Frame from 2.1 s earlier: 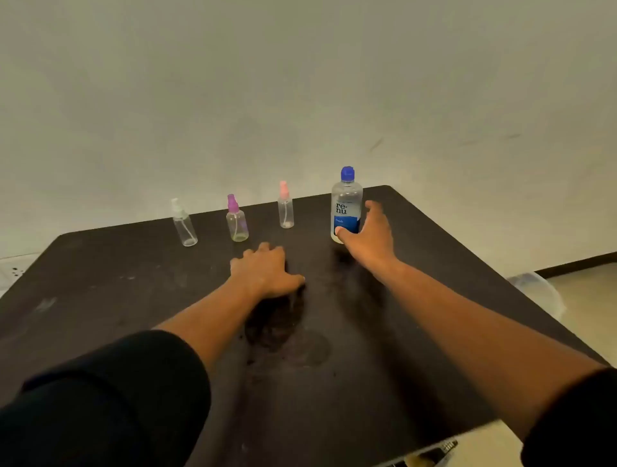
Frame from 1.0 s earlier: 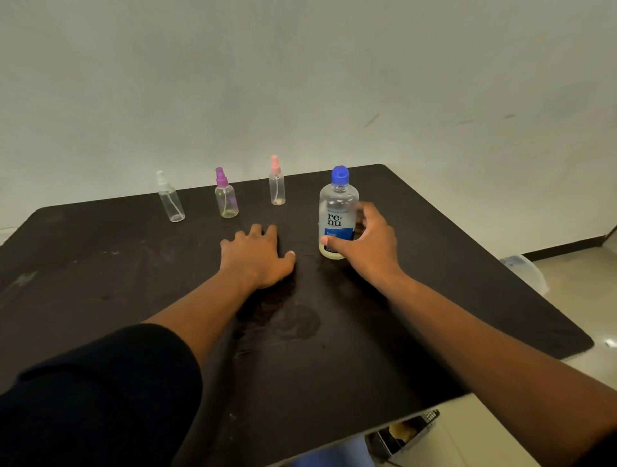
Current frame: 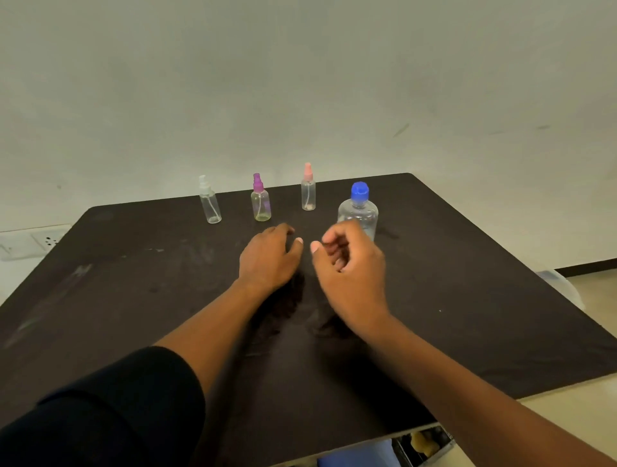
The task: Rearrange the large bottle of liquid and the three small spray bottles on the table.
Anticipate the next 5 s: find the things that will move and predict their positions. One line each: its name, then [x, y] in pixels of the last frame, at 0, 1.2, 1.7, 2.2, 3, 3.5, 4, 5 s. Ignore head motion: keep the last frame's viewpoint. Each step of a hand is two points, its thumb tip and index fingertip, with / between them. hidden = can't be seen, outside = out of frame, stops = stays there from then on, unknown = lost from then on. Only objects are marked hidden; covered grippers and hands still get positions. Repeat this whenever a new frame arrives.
small clear bottle (pink sprayer): [308, 195] [305, 186] [274, 226] [272, 267] [268, 276] stops
pink spray nozzle: [308, 171] [307, 174] [275, 197] [268, 235] [263, 247] stops
small clear bottle with purple print: [261, 205] [258, 200] [235, 233] [217, 278] [212, 285] stops
purple spray nozzle: [257, 182] [256, 182] [230, 207] [211, 249] [205, 258] stops
small clear bottle (white sprayer): [210, 207] [210, 207] [210, 207] [210, 207] [210, 207] [210, 207] [211, 208] [146, 300]
white spray nozzle: [203, 184] [203, 184] [203, 184] [203, 184] [203, 184] [203, 184] [206, 185] [135, 266]
left hand: [299, 238]/[292, 231] [267, 199]/[254, 197] [247, 230]/[231, 225] [226, 278]/[212, 261] [172, 243]/[174, 253] [193, 212]/[179, 205] [219, 197]/[201, 196] [158, 292]/[148, 274]
right hand: [317, 242]/[326, 244] [301, 185]/[310, 177] [266, 213]/[271, 202] [259, 259]/[260, 239] [251, 253]/[267, 217] [184, 348]/[170, 325] [192, 370]/[178, 343] [190, 368]/[178, 336]

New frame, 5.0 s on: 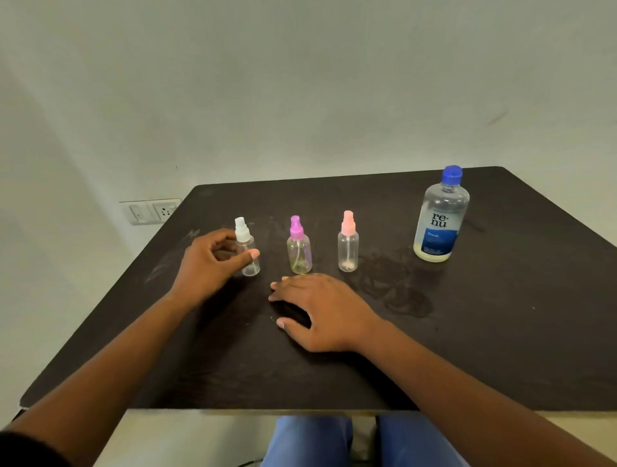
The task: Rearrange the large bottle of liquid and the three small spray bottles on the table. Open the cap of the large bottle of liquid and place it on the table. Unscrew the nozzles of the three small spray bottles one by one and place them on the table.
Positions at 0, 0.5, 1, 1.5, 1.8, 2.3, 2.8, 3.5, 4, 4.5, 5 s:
blue bottle cap: [451, 175] [451, 175] [451, 175] [454, 172] [455, 173] [454, 172] [455, 172] [481, 251] [480, 268] stops
small clear bottle (pink sprayer): [348, 251] [348, 251] [348, 251] [348, 251] [348, 251] [348, 251] [348, 251] [348, 251] [348, 251] [354, 246] [359, 241]
left hand: [257, 253]/[249, 238] [266, 261]/[246, 242] [312, 220]/[316, 213] [471, 218]/[438, 179] [467, 212]/[441, 185] [468, 214]/[440, 184] [468, 215]/[438, 181] [467, 217]/[436, 180] [470, 216]/[435, 177] [401, 230]/[387, 197] [358, 218]/[358, 209]
right hand: [280, 319]/[271, 292] [286, 324]/[279, 296] [387, 230]/[385, 228] [439, 168]/[454, 157] [444, 178]/[446, 171] [447, 183]/[444, 178] [448, 183]/[442, 174] [477, 259]/[481, 255] [472, 275]/[481, 258] [446, 261]/[450, 238] [357, 236]/[355, 211]

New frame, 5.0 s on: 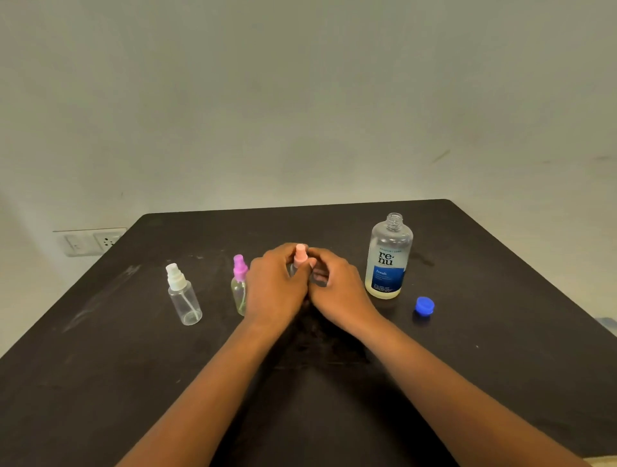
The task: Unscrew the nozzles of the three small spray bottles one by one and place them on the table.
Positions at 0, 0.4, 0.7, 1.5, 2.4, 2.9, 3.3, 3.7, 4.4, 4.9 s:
small clear bottle (pink sprayer): [308, 279] [313, 269] [315, 277] [312, 275] [315, 273] [316, 275] [315, 277] [317, 276] [314, 273] [323, 271]
pink spray nozzle: [301, 255] [308, 240] [308, 246] [306, 241] [306, 243] [306, 243] [304, 245] [308, 243] [282, 223] [304, 289]
left hand: [306, 256]/[307, 247] [318, 243]/[317, 235] [317, 248]/[317, 242] [315, 245]/[303, 238] [312, 246]/[306, 238] [316, 248]/[302, 243] [319, 248]/[297, 242] [313, 244]/[307, 237] [286, 218]/[272, 201] [314, 282]/[305, 277]
right hand: [306, 274]/[304, 248] [315, 271]/[313, 233] [316, 267]/[318, 234] [306, 271]/[318, 233] [307, 269]/[322, 235] [307, 269]/[320, 235] [300, 274]/[317, 234] [301, 271]/[319, 234] [305, 263]/[319, 239] [311, 261]/[325, 237]

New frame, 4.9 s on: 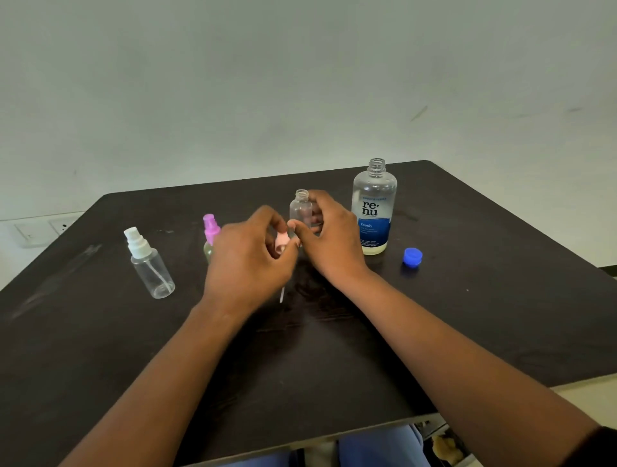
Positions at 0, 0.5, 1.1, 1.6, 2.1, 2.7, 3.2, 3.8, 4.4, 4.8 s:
small clear bottle (pink sprayer): [301, 213] [291, 225] [288, 230] [283, 220] stops
pink spray nozzle: [282, 241] [289, 267] [284, 267] [279, 305] stops
small clear bottle with purple print: [208, 250] [208, 250] [208, 250] [208, 250] [225, 261] [255, 246] [253, 253] [256, 245] stops
purple spray nozzle: [211, 228] [211, 228] [211, 228] [211, 228] [213, 226] [232, 209] [221, 218] [236, 211] stops
left hand: [294, 237]/[283, 231] [296, 264]/[282, 254] [292, 261]/[281, 250] [231, 222]/[200, 199] [223, 228]/[213, 220] [230, 211]/[245, 207] [242, 216]/[227, 231] [236, 223]/[237, 201] stops
right hand: [290, 219]/[303, 192] [284, 231]/[294, 202] [279, 235]/[292, 209] [279, 219]/[294, 189] [263, 252]/[261, 245] [238, 258]/[248, 245] [235, 266]/[252, 253] [237, 256]/[258, 246] stops

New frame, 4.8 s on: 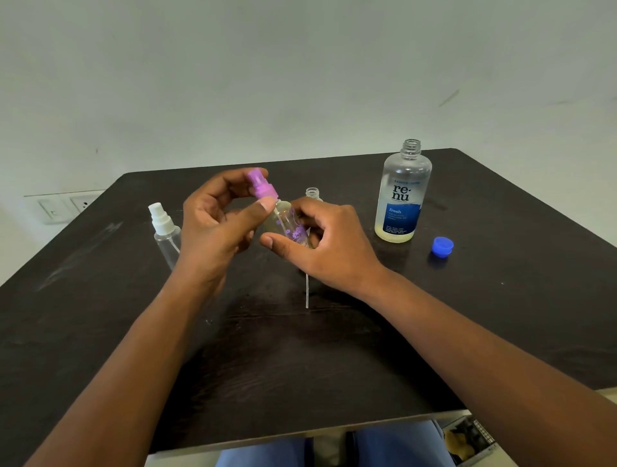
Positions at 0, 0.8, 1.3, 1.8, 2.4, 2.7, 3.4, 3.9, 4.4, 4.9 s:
small clear bottle with purple print: [287, 223] [282, 224] [294, 201] [265, 214] [248, 226] [248, 225] [244, 206] stops
purple spray nozzle: [262, 185] [172, 151] [228, 211] [236, 269] [224, 268] [223, 269] [182, 306] stops
small clear bottle (white sprayer): [170, 247] [170, 247] [170, 247] [170, 247] [170, 247] [170, 247] [170, 247] [172, 242] [200, 227] [203, 229]
white spray nozzle: [160, 219] [160, 219] [160, 219] [160, 219] [160, 219] [160, 219] [160, 219] [146, 202] [173, 191] [165, 197]
left hand: [265, 200]/[262, 177] [190, 164]/[177, 146] [235, 209]/[229, 193] [252, 267]/[250, 249] [249, 265]/[237, 250] [251, 266]/[236, 250] [162, 212]/[135, 194] [155, 203]/[151, 205] [171, 195]/[197, 190] [169, 199]/[197, 198]
right hand: [265, 234]/[286, 226] [264, 237]/[287, 231] [280, 205]/[295, 199] [256, 218]/[267, 187] [240, 230]/[247, 202] [237, 232]/[249, 204] [245, 208]/[249, 185] [235, 221]/[237, 207] [200, 243]/[204, 225] [202, 245]/[206, 223]

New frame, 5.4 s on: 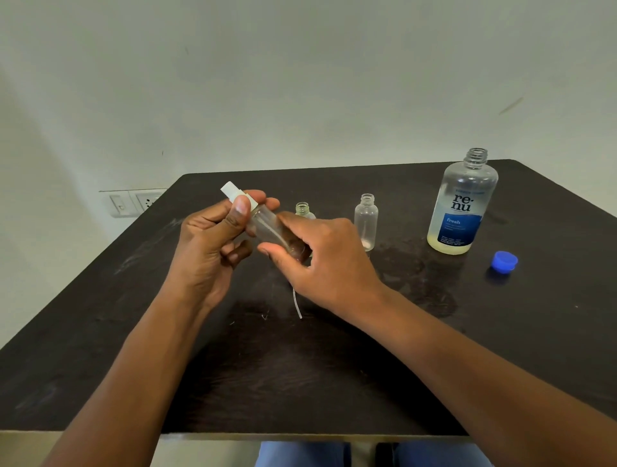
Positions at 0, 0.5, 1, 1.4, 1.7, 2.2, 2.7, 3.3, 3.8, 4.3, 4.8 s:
white spray nozzle: [237, 195] [235, 195] [233, 192] [251, 193] [244, 193] [233, 194] [238, 193] [230, 194] [241, 188] [226, 191] [234, 191]
left hand: [244, 197]/[264, 198] [244, 192]/[262, 193] [243, 196]/[260, 196] [245, 197]/[271, 184] [242, 196]/[266, 192] [244, 197]/[254, 206] [235, 192]/[269, 186] [235, 191]/[258, 197] [236, 197]/[258, 184] [241, 184]/[243, 203] [234, 182]/[250, 191]
right hand: [265, 240]/[276, 227] [262, 242]/[277, 214] [265, 237]/[285, 207] [273, 226]/[277, 241] [271, 232]/[269, 223] [263, 239]/[275, 211] [267, 231]/[274, 226] [262, 234]/[274, 219] [265, 228]/[279, 216] [258, 235]/[271, 220] [260, 237]/[277, 212]

